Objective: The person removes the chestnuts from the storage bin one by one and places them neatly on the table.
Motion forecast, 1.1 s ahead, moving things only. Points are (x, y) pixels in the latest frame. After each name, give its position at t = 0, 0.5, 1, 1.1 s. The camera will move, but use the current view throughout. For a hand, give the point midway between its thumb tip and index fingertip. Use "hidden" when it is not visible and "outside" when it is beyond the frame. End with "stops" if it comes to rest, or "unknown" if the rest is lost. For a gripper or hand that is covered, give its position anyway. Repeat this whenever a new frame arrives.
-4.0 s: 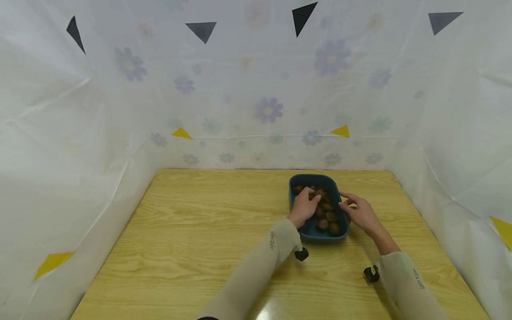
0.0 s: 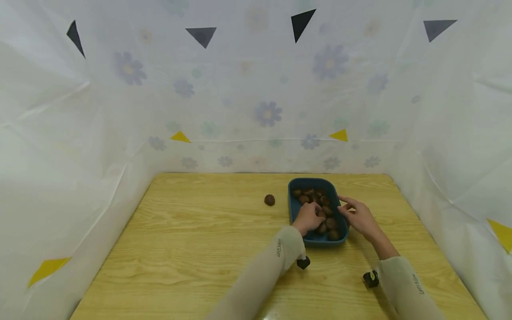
brown chestnut: (320, 213) (320, 212) (315, 202) (313, 202)
left hand: (326, 214) (326, 214) (325, 205) (323, 203)

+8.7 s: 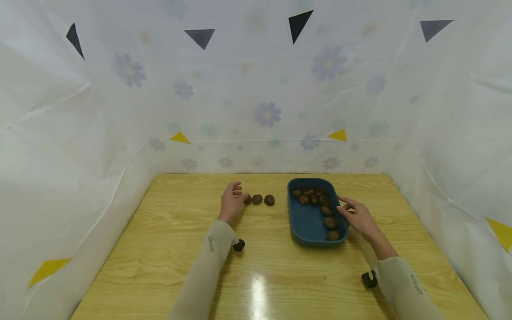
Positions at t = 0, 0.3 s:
left hand: (248, 188) (268, 184)

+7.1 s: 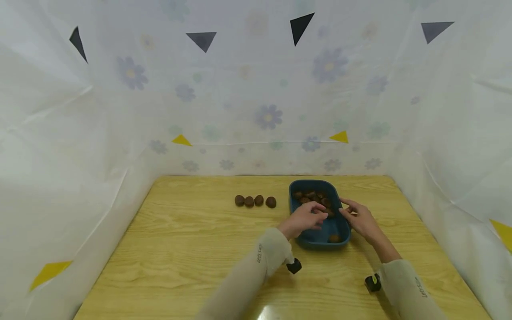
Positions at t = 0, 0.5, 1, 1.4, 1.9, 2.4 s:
brown chestnut: (334, 237) (334, 237) (335, 235) (334, 230) (325, 215) (295, 197)
left hand: (330, 212) (341, 232) (342, 234) (342, 231) (333, 216) (303, 198)

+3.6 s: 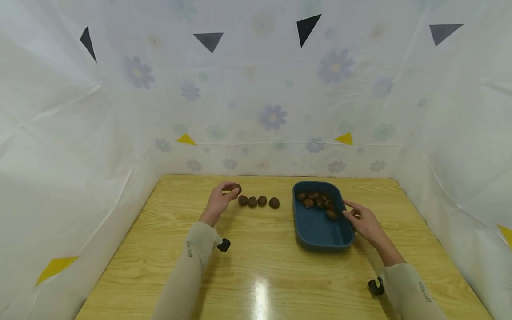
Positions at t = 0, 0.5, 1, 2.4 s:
brown chestnut: (237, 189) (232, 196) (232, 199) hidden
left hand: (240, 187) (236, 194) (236, 197) (253, 185)

